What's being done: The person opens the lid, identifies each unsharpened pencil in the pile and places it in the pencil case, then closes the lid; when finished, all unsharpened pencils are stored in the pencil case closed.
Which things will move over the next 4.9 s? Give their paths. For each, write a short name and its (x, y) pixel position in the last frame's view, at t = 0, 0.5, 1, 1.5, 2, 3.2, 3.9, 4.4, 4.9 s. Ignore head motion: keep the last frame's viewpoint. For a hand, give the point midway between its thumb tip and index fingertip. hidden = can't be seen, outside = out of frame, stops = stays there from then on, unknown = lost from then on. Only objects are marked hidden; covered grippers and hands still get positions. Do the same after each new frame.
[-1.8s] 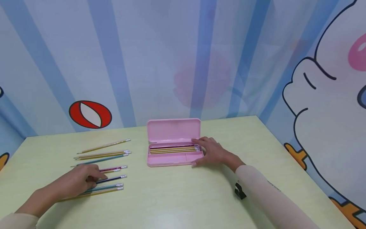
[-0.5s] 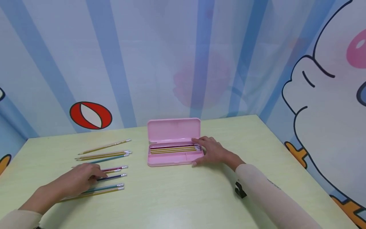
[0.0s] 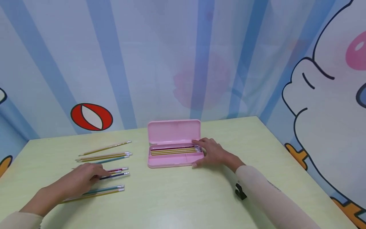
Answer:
dark blue striped pencil: (99, 179) (110, 175) (127, 169) (149, 156) (165, 149) (176, 149) stops
left hand: (112, 174) (122, 170) (136, 165) (155, 153) (167, 145) (180, 145) (180, 143) (178, 141) (171, 142)

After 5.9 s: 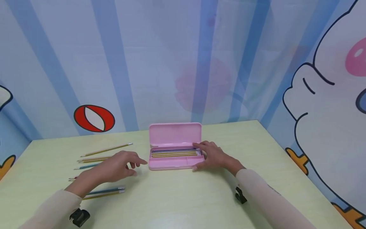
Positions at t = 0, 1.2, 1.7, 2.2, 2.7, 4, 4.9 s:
yellow unsharpened pencil: (93, 197) (93, 197) (93, 197) (93, 197) (93, 197) (103, 190) (124, 180)
teal sharpened pencil: (94, 193) (94, 193) (96, 189) (96, 186) (95, 185) (90, 187) (90, 187)
left hand: (145, 166) (120, 188) (114, 190) (112, 186) (110, 189) (111, 188) (129, 177)

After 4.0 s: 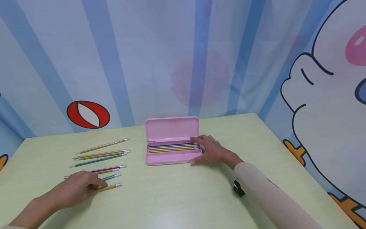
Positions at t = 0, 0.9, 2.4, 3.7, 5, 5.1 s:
yellow unsharpened pencil: (91, 192) (108, 179) (169, 146) (175, 145) (172, 148) (172, 148)
left hand: (108, 185) (126, 174) (176, 142) (184, 142) (166, 123) (165, 124)

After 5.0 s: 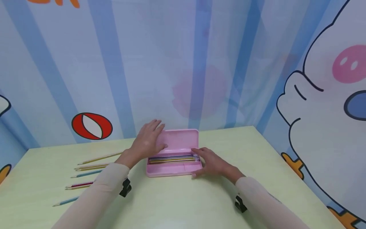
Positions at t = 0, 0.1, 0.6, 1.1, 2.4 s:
pink pencil case: (173, 153) (173, 153) (173, 153) (174, 155) (173, 161)
left hand: (166, 133) (165, 135) (165, 140) (164, 146) (169, 170)
right hand: (191, 157) (191, 156) (194, 150) (193, 147) (182, 166)

